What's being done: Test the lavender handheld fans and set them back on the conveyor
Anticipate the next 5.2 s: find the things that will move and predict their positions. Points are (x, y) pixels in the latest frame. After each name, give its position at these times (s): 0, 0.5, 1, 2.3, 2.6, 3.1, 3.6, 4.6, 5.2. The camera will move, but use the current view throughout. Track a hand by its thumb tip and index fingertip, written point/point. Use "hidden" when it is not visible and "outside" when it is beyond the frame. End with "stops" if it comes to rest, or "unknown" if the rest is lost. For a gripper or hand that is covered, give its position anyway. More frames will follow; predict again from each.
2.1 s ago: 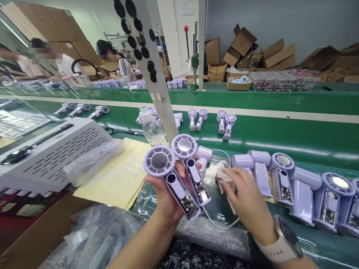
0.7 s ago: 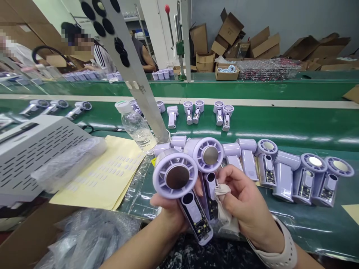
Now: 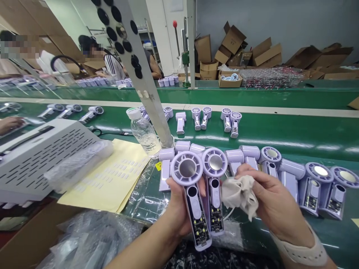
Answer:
lavender handheld fan: (193, 196) (192, 212) (191, 210) (213, 179) (218, 186) (213, 182) (208, 180) (210, 180) (228, 191)
lavender handheld fan: (215, 187) (212, 221) (217, 214) (256, 183) (262, 190) (253, 185) (248, 186) (256, 187) (260, 194)
white wiping cloth: (240, 194) (220, 187) (232, 158) (231, 167) stops
left hand: (168, 179)/(205, 197) (169, 193)/(202, 219) (174, 186)/(202, 221) (210, 170)/(220, 180) (234, 205)/(228, 185) (227, 202)/(223, 181) (220, 188)/(216, 178) (224, 186)/(214, 177) (227, 189)/(225, 174)
right hand: (242, 177)/(236, 180) (214, 179)/(208, 156) (229, 152)/(214, 161) (257, 195)/(243, 175) (261, 206)/(249, 187) (252, 196)/(239, 182) (247, 191)/(236, 188) (260, 185)/(245, 186) (269, 185)/(247, 186)

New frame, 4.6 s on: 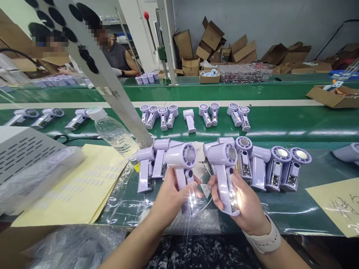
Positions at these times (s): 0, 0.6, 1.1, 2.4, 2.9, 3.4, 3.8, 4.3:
lavender handheld fan: (184, 175) (197, 183) (194, 183) hidden (159, 186) (188, 208) (183, 187) (198, 194)
lavender handheld fan: (225, 176) (226, 181) (230, 185) hidden hidden hidden hidden hidden
left hand: (196, 179)/(189, 172) (194, 181)/(196, 167) (199, 183)/(204, 178) unknown
right hand: (228, 172)/(217, 176) (233, 172)/(216, 175) (236, 169)/(223, 175) unknown

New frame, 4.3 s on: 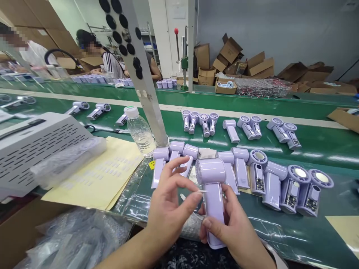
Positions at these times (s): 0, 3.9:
left hand: (201, 191)/(194, 196) (251, 167)/(254, 152)
right hand: (200, 216)/(209, 187) (332, 165)/(339, 157)

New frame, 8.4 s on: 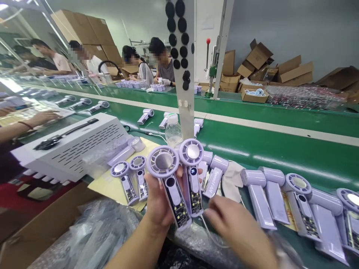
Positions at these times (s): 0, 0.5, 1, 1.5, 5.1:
white charging cable: (214, 239) (213, 232) (220, 231) (223, 239) (228, 243)
clear plastic water bottle: (173, 131) (173, 131) (173, 131) (173, 131) (183, 128)
lavender handheld fan: (171, 185) (191, 182) (201, 191) (186, 187) (74, 224)
lavender handheld fan: (193, 175) (207, 170) (215, 176) (204, 178) (114, 192)
left hand: (150, 174)/(182, 178) (169, 176)/(201, 183) (183, 193)/(211, 191) (169, 177)/(198, 188) outside/(96, 211)
right hand: (202, 216)/(203, 216) (211, 226)/(215, 246) (222, 227)/(216, 248) (220, 234)/(216, 249) (165, 135)/(178, 119)

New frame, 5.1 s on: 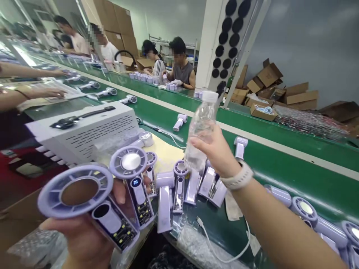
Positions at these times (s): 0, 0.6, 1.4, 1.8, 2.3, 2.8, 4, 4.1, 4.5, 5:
white wiping cloth: (233, 205) (241, 191) (282, 241) (276, 239) (287, 258) (284, 262) (273, 265) outside (275, 268) (278, 258)
clear plastic water bottle: (200, 133) (182, 135) stops
lavender handheld fan: (98, 211) (195, 196) (258, 226) (248, 227) (253, 242) (256, 244) (252, 230) (251, 230) (253, 232) (256, 233)
lavender handheld fan: (135, 185) (214, 185) (281, 226) (273, 230) (279, 246) (283, 250) (276, 238) (276, 239) (277, 241) (282, 242)
left hand: (33, 233)/(115, 201) (172, 188)/(200, 195) (242, 202)/(261, 236) (235, 196)/(258, 235) (237, 209)/(257, 250) (240, 210)/(262, 257) (238, 196)/(258, 237) (238, 196)/(256, 237) (243, 199)/(256, 237) (239, 196)/(262, 241)
right hand: (190, 137)/(201, 124) (241, 193)/(238, 200) (279, 248)/(273, 258) (272, 249)/(268, 240) (285, 266)/(273, 261) outside/(273, 267) outside/(260, 266) outside outside/(262, 268) outside/(268, 259)

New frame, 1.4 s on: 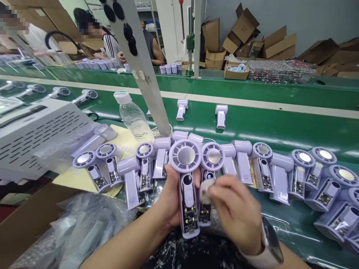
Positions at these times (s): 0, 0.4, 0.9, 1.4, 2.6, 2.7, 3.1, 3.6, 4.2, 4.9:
white wiping cloth: (207, 190) (200, 191) (208, 203) (208, 206) (193, 214) (196, 216) (199, 215) (202, 206) (208, 208) (206, 208)
lavender handheld fan: (187, 185) (179, 188) (184, 199) (183, 200) (176, 190) (177, 190) (181, 191) (180, 192) stops
lavender handheld fan: (210, 177) (202, 183) (207, 195) (206, 198) (197, 190) (197, 191) (201, 192) stops
left hand: (165, 168)/(196, 191) (164, 164)/(192, 191) (164, 176)/(194, 204) (163, 176)/(195, 208) (159, 163)/(188, 194) (160, 164)/(188, 194) (166, 165)/(190, 194) (162, 163)/(191, 196) (160, 165)/(190, 198) (161, 166)/(189, 198)
right hand: (213, 195)/(205, 205) (208, 199)/(205, 192) (218, 208)/(206, 207) (222, 214)/(209, 211) (212, 216)/(194, 216) (212, 219)/(195, 219) (214, 218)/(198, 216) (218, 213)/(203, 208) (224, 211)/(210, 212) (218, 212)/(202, 204)

